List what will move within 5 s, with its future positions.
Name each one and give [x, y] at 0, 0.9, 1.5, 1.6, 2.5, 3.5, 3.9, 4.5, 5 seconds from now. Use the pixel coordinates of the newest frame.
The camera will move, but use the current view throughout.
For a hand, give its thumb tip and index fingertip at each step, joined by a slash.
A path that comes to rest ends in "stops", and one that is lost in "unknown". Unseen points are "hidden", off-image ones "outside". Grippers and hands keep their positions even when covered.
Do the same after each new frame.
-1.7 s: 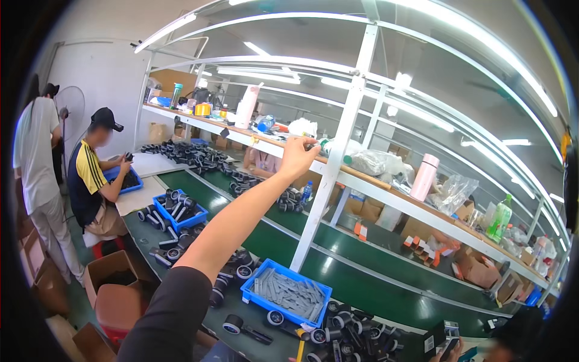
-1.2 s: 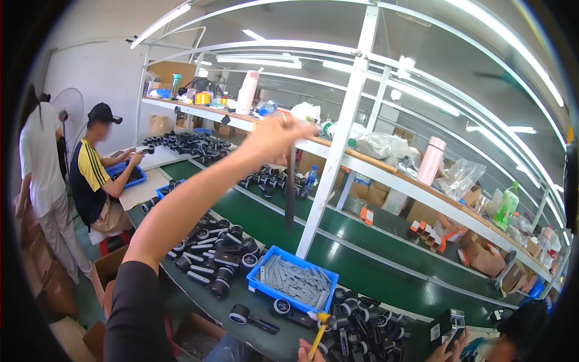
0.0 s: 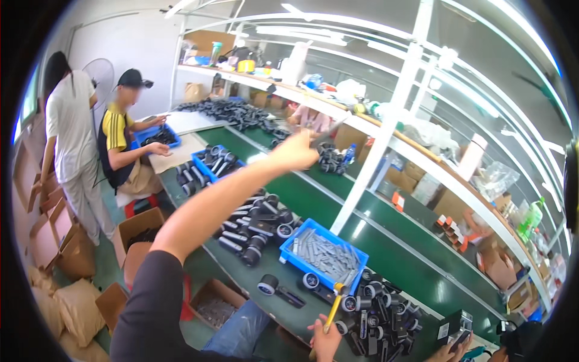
yellow-handled mallet: [332, 313] [325, 310] [330, 312] [329, 314] [339, 326] [331, 329] [330, 326] [323, 309] [344, 316]
long flat metal tool: [326, 133] [420, 150] [423, 154] [416, 152] hidden hidden hidden hidden hidden
black handheld fan: [280, 291] [280, 291] [280, 291] [280, 291] [280, 291] [280, 291] [280, 291] [285, 306] [290, 309]
gray cover strip: hidden hidden hidden hidden [294, 246] [307, 323] [299, 322] [295, 310] [318, 310]
left hand: [314, 155]/[316, 142] [416, 140]/[419, 140] [427, 147]/[425, 146] [423, 140]/[417, 140] [288, 254]/[292, 250] [288, 317]/[302, 313] [273, 296]/[276, 280] [285, 310]/[293, 288] [288, 317]/[296, 302]
right hand: [317, 321]/[319, 316] [312, 324]/[312, 317] [314, 327]/[315, 320] [314, 329]/[315, 321] [322, 331]/[322, 328] [313, 333]/[314, 326] [310, 331]/[311, 328] [306, 315]/[306, 314] [325, 317]/[325, 317]

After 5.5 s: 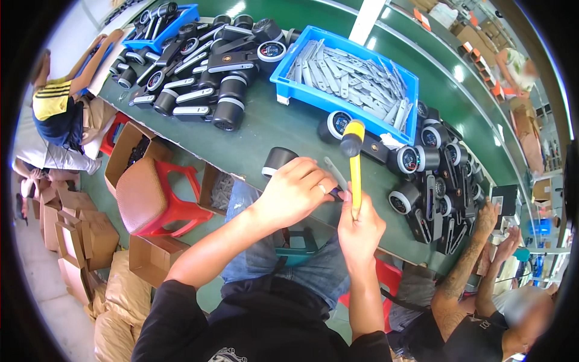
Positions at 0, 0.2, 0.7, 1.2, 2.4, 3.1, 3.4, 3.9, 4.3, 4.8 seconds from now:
yellow-handled mallet: [356, 179] [381, 182] [370, 174] [360, 172] [361, 179] [332, 188] [357, 192] [314, 191] [333, 182] [358, 181]
black handheld fan: [308, 176] [309, 178] [308, 177] [311, 178] [318, 182] [296, 161] [283, 152] [278, 151] [276, 150] [182, 77]
gray cover strip: [337, 176] [347, 175] [327, 181] [326, 184] [328, 185] [297, 178] [270, 161] [265, 158] [260, 159] [173, 88]
left hand: [325, 201]/[332, 184] [325, 199]/[329, 179] [310, 188]/[312, 158] [310, 188]/[309, 175] [312, 189]/[327, 183] [301, 197]/[300, 165] [269, 176]/[273, 156] [263, 175]/[263, 159] [258, 172]/[258, 154] [177, 102]/[170, 88]
right hand: [346, 195]/[351, 186] [357, 194]/[360, 186] [344, 189]/[344, 185] [341, 192]/[344, 183] [342, 188]/[337, 183] [315, 206]/[313, 193] [347, 209]/[349, 187] [315, 214]/[316, 185] [331, 203]/[335, 178] [356, 197]/[353, 178]

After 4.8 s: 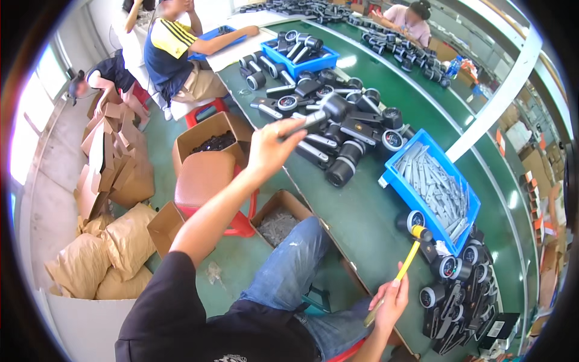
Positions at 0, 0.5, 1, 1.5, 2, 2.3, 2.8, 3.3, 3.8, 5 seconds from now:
yellow-handled mallet: [404, 268] [394, 273] [390, 270] [400, 274] [432, 292] [431, 301] outside [426, 331] [414, 281] [417, 283]
black handheld fan: [317, 118] [341, 88] hidden hidden hidden hidden hidden hidden hidden hidden
black handheld fan: [432, 307] [432, 307] [432, 307] [432, 307] [432, 307] [431, 307] [431, 308] [388, 268] [386, 259] [383, 270]
gray cover strip: hidden hidden hidden hidden [429, 267] [411, 282] [429, 345] [414, 311] [393, 271] [393, 279]
left hand: [304, 136]/[303, 120] [355, 102]/[353, 89] [455, 182]/[459, 176] [456, 179]/[459, 176] [416, 280]/[412, 280] [391, 296]/[394, 290] [415, 309]/[436, 301] [374, 271]/[393, 258] [379, 271]/[397, 252] [382, 282]/[384, 271]
right hand: [398, 279]/[401, 264] [376, 283]/[385, 269] [373, 282]/[373, 277] [382, 281]/[381, 276] [419, 285]/[422, 276] [410, 297]/[412, 293] [421, 356]/[421, 349] [409, 325]/[412, 317] [396, 284]/[398, 277] [404, 291]/[399, 285]

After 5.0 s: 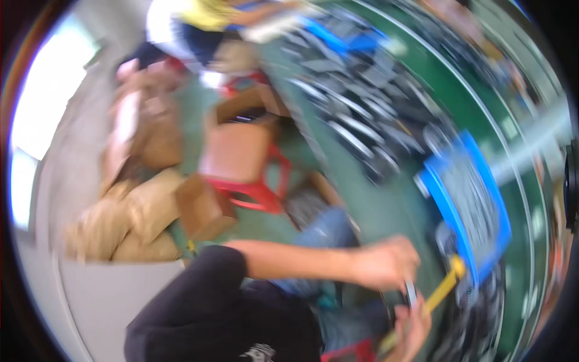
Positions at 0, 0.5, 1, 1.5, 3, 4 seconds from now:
yellow-handled mallet: [432, 300] [429, 297] [407, 339] [397, 342] [407, 311] [394, 296]
black handheld fan: [404, 282] [407, 282] [407, 281] [407, 282] [409, 258] [404, 255]
gray cover strip: [411, 292] [406, 289] [409, 292] [409, 293] [398, 253] [390, 250]
left hand: [400, 295]/[405, 285] [395, 288]/[411, 293] [398, 288]/[409, 291] [398, 290]/[409, 290] [381, 257]/[393, 251] [381, 258]/[402, 217]
right hand: [417, 306]/[415, 298] [410, 297]/[406, 291] [395, 349]/[410, 335] [380, 352]/[398, 337] [386, 323]/[406, 305] [377, 311]/[395, 291]

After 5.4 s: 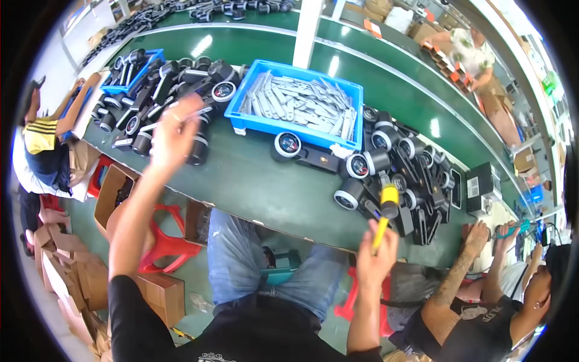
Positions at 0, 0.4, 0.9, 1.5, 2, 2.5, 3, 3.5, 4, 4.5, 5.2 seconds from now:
yellow-handled mallet: [380, 231] [391, 221] [349, 209] [363, 213] [367, 217] [338, 227] [355, 202] [330, 196] [333, 202] [334, 204] [341, 249]
black handheld fan: [360, 202] [362, 209] [278, 201] [278, 201] [278, 201] [278, 201] [278, 201] [280, 199] [284, 200] [286, 201] [291, 202]
gray cover strip: hidden hidden hidden hidden [276, 151] [308, 217] [322, 203] [301, 203] [302, 206] [302, 205] [307, 207]
left hand: [194, 120]/[200, 105] [352, 222]/[362, 191] [275, 141]/[270, 122] [282, 82]/[283, 77] [281, 182]/[281, 157] [308, 229]/[307, 226] [287, 208]/[287, 179] [288, 207]/[288, 188] [287, 211]/[288, 198] [295, 214]/[306, 205] [291, 213]/[303, 205]
right hand: [364, 235]/[369, 223] [380, 234]/[392, 218] [332, 220]/[337, 205] [343, 219]/[343, 209] [346, 221]/[346, 211] [315, 235]/[321, 223] [335, 207]/[334, 210] [317, 208]/[317, 203] [316, 208]/[313, 206] [315, 208]/[311, 206] [343, 267]/[346, 247]

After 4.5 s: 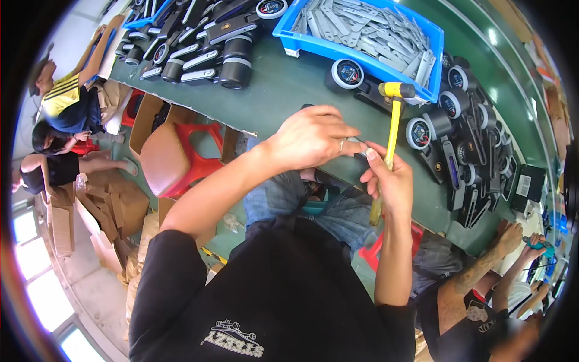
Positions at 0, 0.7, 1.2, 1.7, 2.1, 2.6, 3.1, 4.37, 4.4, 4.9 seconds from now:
yellow-handled mallet: [391, 149] [388, 203] [393, 208] [384, 198] [368, 181] [353, 170] [447, 192] [394, 162] [394, 162] [400, 168]
black handheld fan: [339, 138] [344, 141] [343, 140] [321, 129] [318, 130] [313, 127] [185, 12] hidden hidden hidden
gray cover strip: [356, 144] [361, 148] [362, 148] [312, 138] [310, 136] [306, 134] [188, 20] hidden hidden hidden
left hand: [346, 153]/[360, 145] [341, 151]/[357, 145] [347, 151]/[359, 143] [302, 146]/[319, 136] [295, 155]/[299, 138] [293, 153]/[295, 136] [193, 27]/[186, 19] [331, 156]/[338, 123] [332, 156]/[338, 123] [316, 18]/[320, 4]
right hand: [369, 149]/[364, 145] [385, 225]/[393, 201] [381, 230]/[393, 202] [381, 219]/[388, 192] [360, 212]/[368, 178] [351, 198]/[364, 169] [435, 196]/[447, 184] [374, 169]/[380, 154] [374, 169]/[380, 155] [380, 172]/[388, 155]

